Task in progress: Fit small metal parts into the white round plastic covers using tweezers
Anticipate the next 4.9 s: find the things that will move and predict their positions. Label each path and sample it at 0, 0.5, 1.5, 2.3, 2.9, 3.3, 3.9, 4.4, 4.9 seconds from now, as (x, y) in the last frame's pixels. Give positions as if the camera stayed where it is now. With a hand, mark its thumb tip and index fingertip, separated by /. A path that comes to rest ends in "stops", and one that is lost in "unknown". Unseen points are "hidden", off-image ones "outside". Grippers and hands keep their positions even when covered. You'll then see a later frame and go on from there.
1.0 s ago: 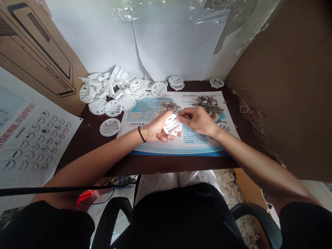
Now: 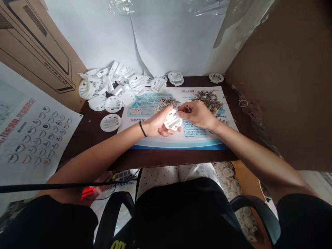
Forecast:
white round slotted plastic cover: (173, 120) (172, 119) (171, 117) (172, 117) (172, 117) (172, 117) (173, 117) (172, 116) (170, 114)
metal tweezers: hidden hidden (188, 107) (188, 108) (189, 107) (189, 108) (189, 108) (191, 107) (201, 99)
left hand: (173, 106)/(179, 120) (173, 105)/(180, 118) (166, 102)/(181, 115) (168, 101)/(180, 115) (172, 102)/(182, 116) (173, 102)/(181, 115) (175, 102)/(180, 116) (173, 99)/(182, 114) (169, 102)/(182, 114)
right hand: (171, 113)/(180, 117) (172, 111)/(179, 116) (181, 94)/(178, 111) (180, 96)/(178, 111) (181, 96)/(178, 111) (180, 96)/(179, 111) (178, 98)/(179, 113) (180, 98)/(181, 113) (199, 86)/(182, 98)

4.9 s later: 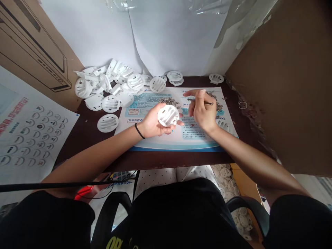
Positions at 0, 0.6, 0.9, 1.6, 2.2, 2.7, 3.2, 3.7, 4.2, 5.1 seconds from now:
white round slotted plastic cover: (168, 116) (169, 114) (171, 115) (160, 108) (162, 108) (162, 108) (160, 108) (164, 112) stops
metal tweezers: (200, 102) (190, 109) (191, 111) (183, 118) stops
small metal contact piece: hidden hidden hidden hidden (196, 98) (199, 91) (193, 89) (181, 104) (179, 105) (177, 105)
left hand: (168, 103)/(181, 116) (172, 110)/(175, 115) (172, 112)/(177, 116) (160, 96)/(172, 102) (163, 98)/(172, 104) (162, 99)/(172, 105) (159, 97)/(170, 104) (159, 96)/(176, 112) (161, 98)/(178, 114) (169, 108)/(176, 110)
right hand: (198, 88)/(181, 99) (177, 113)/(174, 114) (176, 116)/(176, 116) (186, 115)/(178, 116) (196, 101)/(193, 102) (196, 89)/(200, 91) (192, 85)/(193, 92) (180, 104)/(184, 98) (179, 104)/(181, 102) (175, 107)/(178, 103)

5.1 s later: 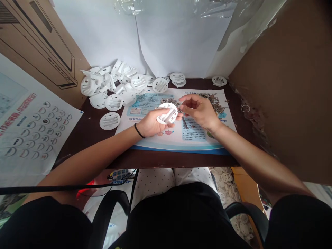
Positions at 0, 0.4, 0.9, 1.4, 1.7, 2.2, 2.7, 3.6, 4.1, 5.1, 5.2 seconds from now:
white round slotted plastic cover: (167, 113) (167, 111) (168, 113) (170, 113) (171, 114) (171, 114) (173, 113) stops
left hand: (170, 109)/(178, 110) (171, 110)/(177, 107) (170, 110)/(177, 113) (164, 97)/(183, 112) (163, 97)/(185, 112) (161, 98)/(184, 110) (161, 98)/(182, 108) (163, 98)/(182, 108) (162, 98)/(181, 108) (165, 99)/(185, 110) (166, 99)/(185, 110)
right hand: (177, 107)/(180, 104) (176, 107)/(181, 108) (177, 107)/(177, 110) (178, 100)/(180, 111) (182, 94)/(183, 104) (178, 107)/(175, 107) (179, 107)/(176, 106) (177, 109)/(175, 109) (174, 110)/(178, 109) (174, 106)/(180, 109) (173, 107)/(180, 109)

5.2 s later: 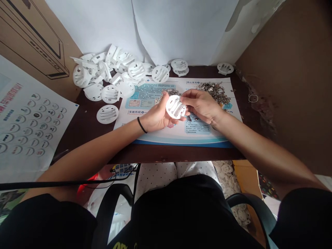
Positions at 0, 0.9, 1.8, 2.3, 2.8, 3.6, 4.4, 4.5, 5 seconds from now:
white round slotted plastic cover: (176, 107) (175, 107) (175, 108) (176, 101) (177, 102) (177, 107) (178, 97) stops
left hand: (166, 89)/(187, 101) (167, 88)/(186, 102) (169, 87)/(186, 103) (175, 94)/(179, 98) (177, 96)/(183, 99) (183, 107)/(186, 107) (172, 103)/(178, 98) (172, 105)/(178, 98) (175, 103)/(178, 92)
right hand: (175, 97)/(182, 100) (178, 100)/(179, 104) (180, 103)/(182, 105) (185, 98)/(182, 101) (184, 102)/(182, 104) (182, 100)/(186, 105) (181, 92)/(192, 100) (182, 91)/(194, 100) (183, 95)/(195, 101)

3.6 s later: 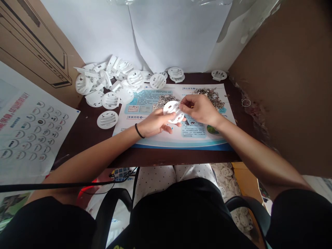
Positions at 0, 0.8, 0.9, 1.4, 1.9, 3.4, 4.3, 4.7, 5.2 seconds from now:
white round slotted plastic cover: (174, 112) (174, 103) (174, 102) (174, 102) (174, 107) (164, 106) (166, 109) stops
metal tweezers: (186, 119) (186, 119) (186, 119) (186, 119) (186, 119) (185, 98) (182, 101) stops
left hand: (179, 112)/(182, 113) (168, 109)/(175, 104) (168, 111)/(175, 104) (172, 109)/(175, 98) (174, 106)/(176, 101) (168, 105)/(163, 102) (168, 108)/(170, 106) stops
right hand: (178, 106)/(182, 110) (177, 99)/(188, 106) (177, 98)/(189, 106) (179, 102)/(190, 107) (181, 100)/(186, 104) (180, 90)/(179, 97) (179, 96)/(173, 101) (177, 98)/(173, 102) (179, 100)/(175, 106)

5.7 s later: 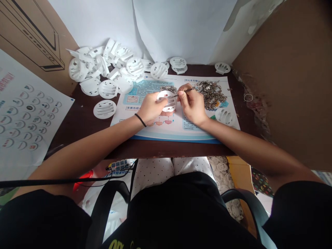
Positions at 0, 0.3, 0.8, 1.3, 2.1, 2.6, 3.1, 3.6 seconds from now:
metal tweezers: (183, 92) (182, 93) (189, 88) (185, 92) (185, 93) (183, 93) (185, 93) (193, 83)
right hand: (180, 91)/(176, 97) (178, 92)/(175, 98) (188, 85)/(177, 94) (182, 88)/(179, 100) (182, 89)/(179, 101) (180, 91)/(177, 101) (181, 92)/(175, 99) (194, 72)/(186, 92)

